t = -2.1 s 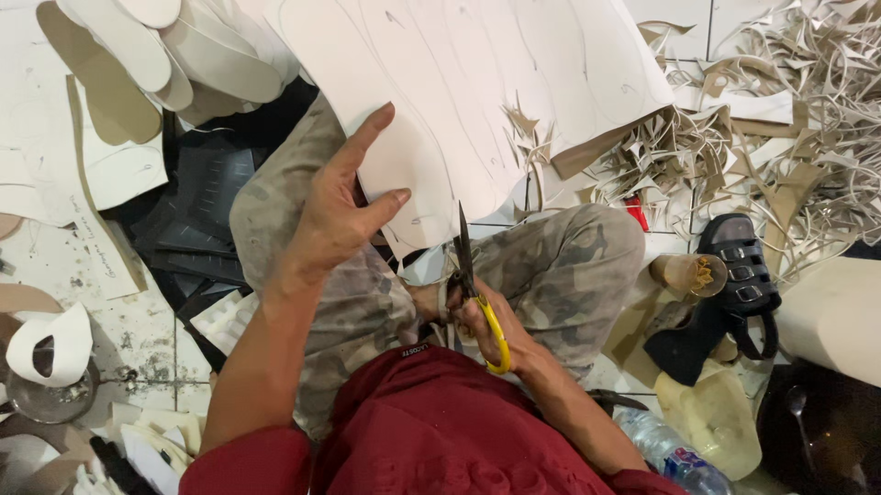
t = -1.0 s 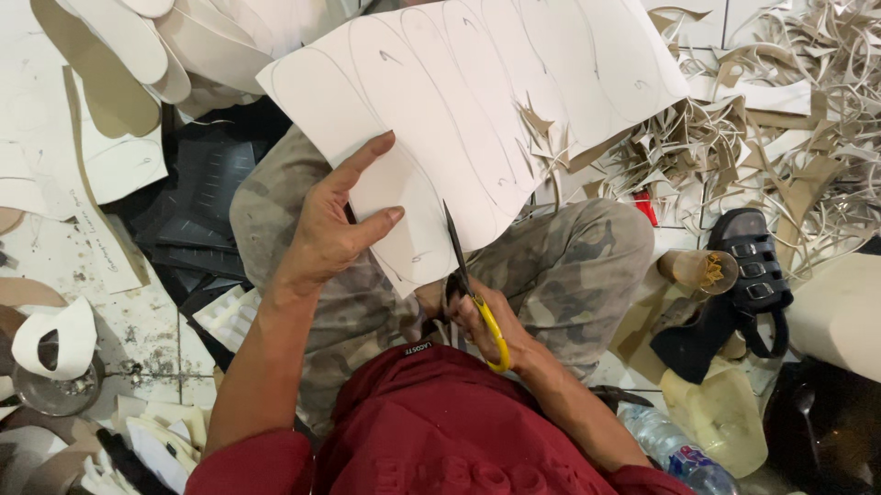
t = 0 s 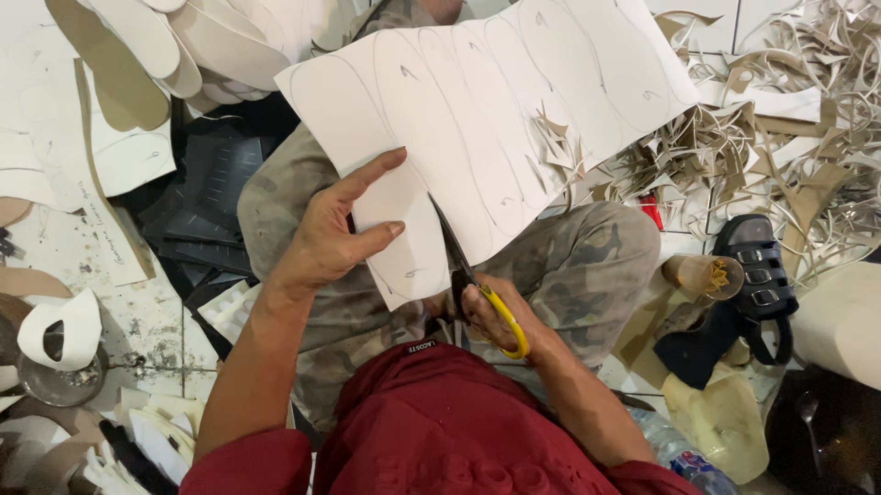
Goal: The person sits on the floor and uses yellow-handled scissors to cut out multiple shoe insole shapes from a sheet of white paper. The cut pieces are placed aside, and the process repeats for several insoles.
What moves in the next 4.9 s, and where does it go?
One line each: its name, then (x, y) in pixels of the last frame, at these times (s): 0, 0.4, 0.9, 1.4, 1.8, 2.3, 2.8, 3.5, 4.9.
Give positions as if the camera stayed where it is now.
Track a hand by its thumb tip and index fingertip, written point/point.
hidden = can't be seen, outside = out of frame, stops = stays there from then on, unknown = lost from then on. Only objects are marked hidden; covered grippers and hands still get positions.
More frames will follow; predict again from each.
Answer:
yellow-handled scissors: (472, 282) (461, 284) (459, 273) (459, 273) (463, 272) (463, 275) (467, 275) (476, 287) (456, 265)
large white sheet with traced insole outlines: (489, 121) (488, 115) (484, 120) (485, 123) (489, 128) (486, 118) (505, 108) (522, 106) (536, 120)
white paper insole piece: hidden hidden hidden hidden hidden hidden (400, 238) (416, 250) (415, 271)
left hand: (404, 228)/(398, 154) (381, 208)/(388, 144) (391, 218)/(379, 139) (394, 216)/(382, 135) (397, 221)/(388, 143) (373, 195)/(354, 122) (391, 213)/(374, 135) (402, 214)/(381, 151) (411, 237)/(405, 187)
right hand: (471, 290)/(473, 317) (464, 296)/(452, 324) (451, 286)/(444, 310) (447, 282)/(445, 280) (457, 277)/(454, 288) (457, 285)/(462, 292) (448, 282)/(443, 277) (449, 295)/(434, 266) (447, 280)/(435, 232)

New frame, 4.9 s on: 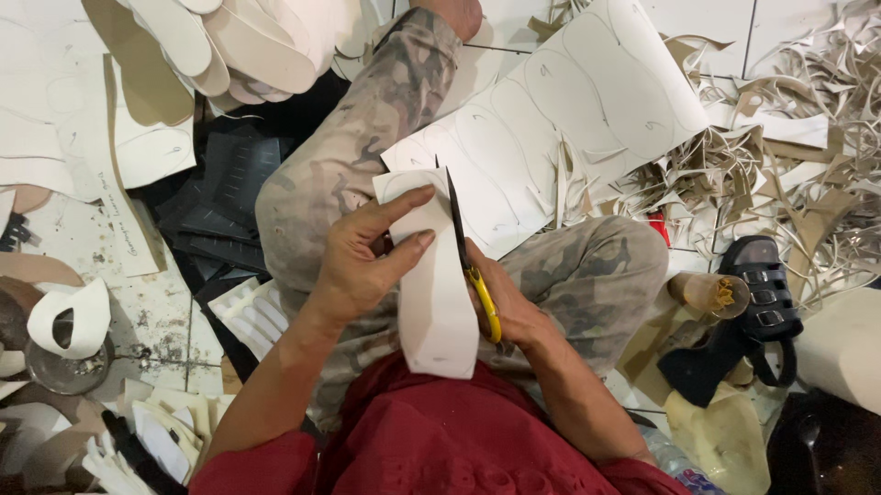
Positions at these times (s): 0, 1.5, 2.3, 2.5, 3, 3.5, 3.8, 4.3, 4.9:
yellow-handled scissors: (469, 269) (494, 272) (515, 266) (528, 255) (486, 275) (494, 266) (499, 268) stops
white paper insole piece: (432, 272) (415, 293) (385, 266) (336, 98) (374, 169) (377, 189) (372, 181) (359, 156) (357, 151)
left hand: (430, 240)/(427, 191) (429, 255)/(441, 212) (401, 238)/(392, 186) (257, 147)/(225, 137) (448, 204)/(424, 168) (476, 206)/(455, 178) (481, 207)/(460, 179) (459, 212)/(445, 184) (459, 227)/(451, 198)
right hand: (460, 284)/(450, 236) (482, 276)/(487, 283) (503, 271)/(515, 285) (514, 258)/(506, 267) (482, 279)/(458, 284) (482, 273)/(462, 279) (490, 272)/(468, 284) (491, 274)/(484, 286) (492, 281)/(480, 281)

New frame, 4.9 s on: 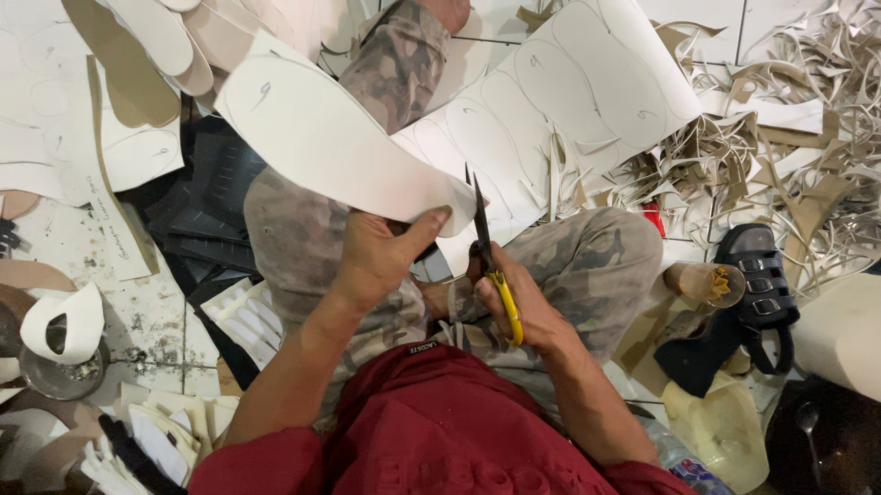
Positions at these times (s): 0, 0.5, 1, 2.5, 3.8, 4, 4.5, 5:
white paper insole piece: (340, 148) (345, 136) (356, 138) (447, 185) (446, 232) (439, 232) (445, 252) (435, 248)
left hand: (446, 223)/(438, 194) (438, 225)/(432, 184) (432, 230)/(430, 184) (452, 227)/(438, 181) (442, 218)/(429, 163) (438, 221)/(427, 162) (450, 240)/(450, 181) (436, 229)/(433, 173)
right hand: (482, 277)/(471, 277) (487, 273)/(485, 282) (489, 280)/(500, 289) (468, 287)/(460, 236) (488, 264)/(479, 274) (490, 272)/(487, 282) (493, 263)/(485, 270) (485, 277)/(482, 284)

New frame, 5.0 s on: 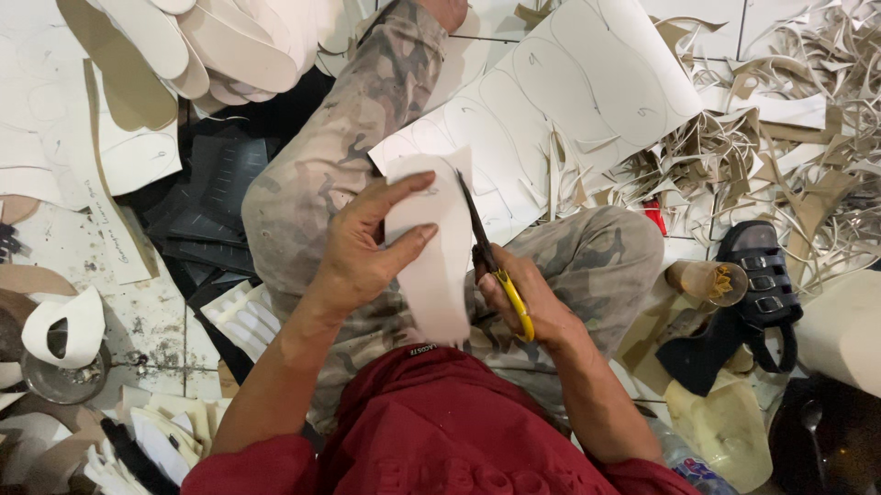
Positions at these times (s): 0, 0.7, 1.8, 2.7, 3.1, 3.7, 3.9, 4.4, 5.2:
yellow-handled scissors: (494, 267) (500, 262) (504, 254) (478, 257) (488, 262) (488, 265) (490, 262) (497, 264) (495, 247)
white paper insole piece: (432, 250) (426, 269) (280, 88) (335, 184) (330, 164) (336, 154) (344, 156) (352, 158) (372, 177)
left hand: (433, 231)/(428, 175) (434, 248)/(445, 195) (338, 168)/(323, 144) (452, 202)/(424, 170) (445, 204)/(411, 160) (432, 214)/(400, 158) (442, 230)/(419, 173) (437, 241)/(418, 181) (396, 206)/(379, 184)
right hand: (483, 278)/(481, 285) (493, 267)/(493, 278) (490, 262)/(489, 280) (469, 263)/(450, 278) (477, 264)/(469, 279) (476, 274)/(478, 279) (472, 276)/(476, 264) (488, 269)/(493, 281) (472, 255)/(474, 266)

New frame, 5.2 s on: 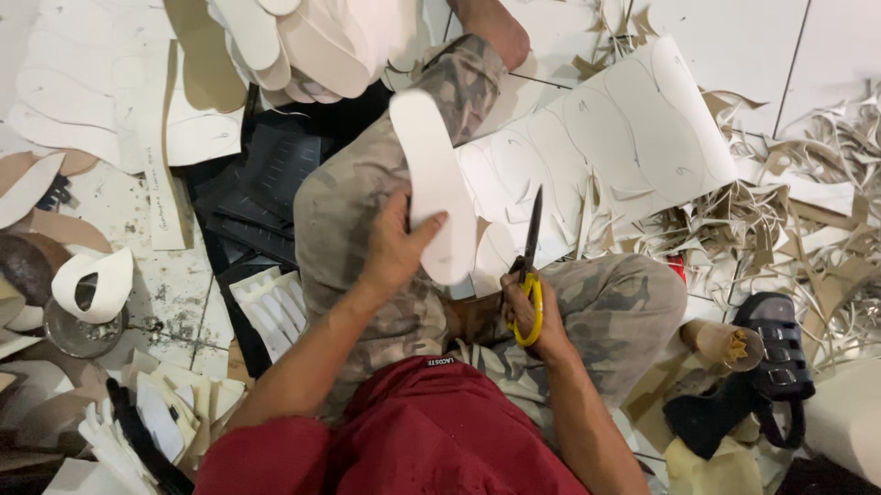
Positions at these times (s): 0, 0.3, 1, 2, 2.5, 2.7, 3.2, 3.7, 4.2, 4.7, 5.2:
yellow-handled scissors: (527, 272) (516, 262) (532, 248) (500, 305) (505, 305) (506, 305) (507, 299) (512, 301) (514, 302) (518, 297) (508, 294)
large white sheet with traced insole outlines: (585, 158) (585, 158) (585, 158) (550, 135) (551, 105) (537, 98) (533, 123) (531, 141) (529, 144) (534, 152) (532, 153)
white paper insole piece: (434, 186) (332, 43) (282, 4) stops
left hand: (448, 216)/(433, 194) (333, 62)/(316, 16) (481, 262)/(473, 228) (453, 158)/(445, 118) (475, 176)/(465, 95) (473, 163)/(454, 80) (486, 198)/(467, 120) (472, 205)/(466, 130) (470, 208)/(464, 137) (481, 221)/(478, 152) (465, 204)/(457, 149)
right hand: (504, 277)/(503, 288) (495, 267)/(501, 283) (509, 250)/(509, 264) (501, 318)/(481, 323) (505, 325)/(489, 324) (504, 322)/(482, 319) (501, 306)/(492, 324) (505, 312)/(501, 325) (506, 310)/(508, 325) (502, 292)/(503, 302) (493, 301)/(501, 318)

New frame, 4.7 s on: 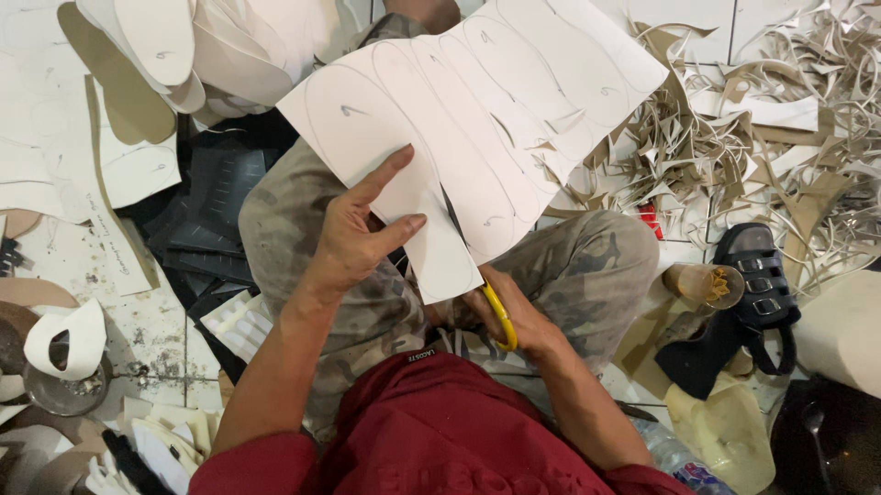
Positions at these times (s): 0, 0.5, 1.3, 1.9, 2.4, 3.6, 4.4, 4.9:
yellow-handled scissors: (482, 282) (475, 280) (457, 282) (465, 277) (469, 276) (478, 269) (468, 265) (455, 257)
large white sheet with traced insole outlines: (471, 131) (471, 131) (464, 134) (472, 136) (476, 139) (515, 112) (511, 115) (514, 122)
white paper insole piece: hidden hidden hidden hidden hidden (395, 243) (388, 263) (365, 247)
left hand: (420, 216)/(401, 146) (402, 201)/(381, 145) (373, 195)/(343, 125) (385, 202)/(356, 135) (396, 218)/(366, 143) (394, 245)/(382, 169) (386, 260)/(389, 193) (339, 224)/(336, 198)
right hand: (465, 280)/(469, 290) (461, 290)/(473, 304) (457, 297)/(449, 326) (463, 280)/(459, 308) (467, 282)/(465, 301) (472, 277)/(474, 283) (462, 273)/(466, 284) (454, 261)/(453, 284)

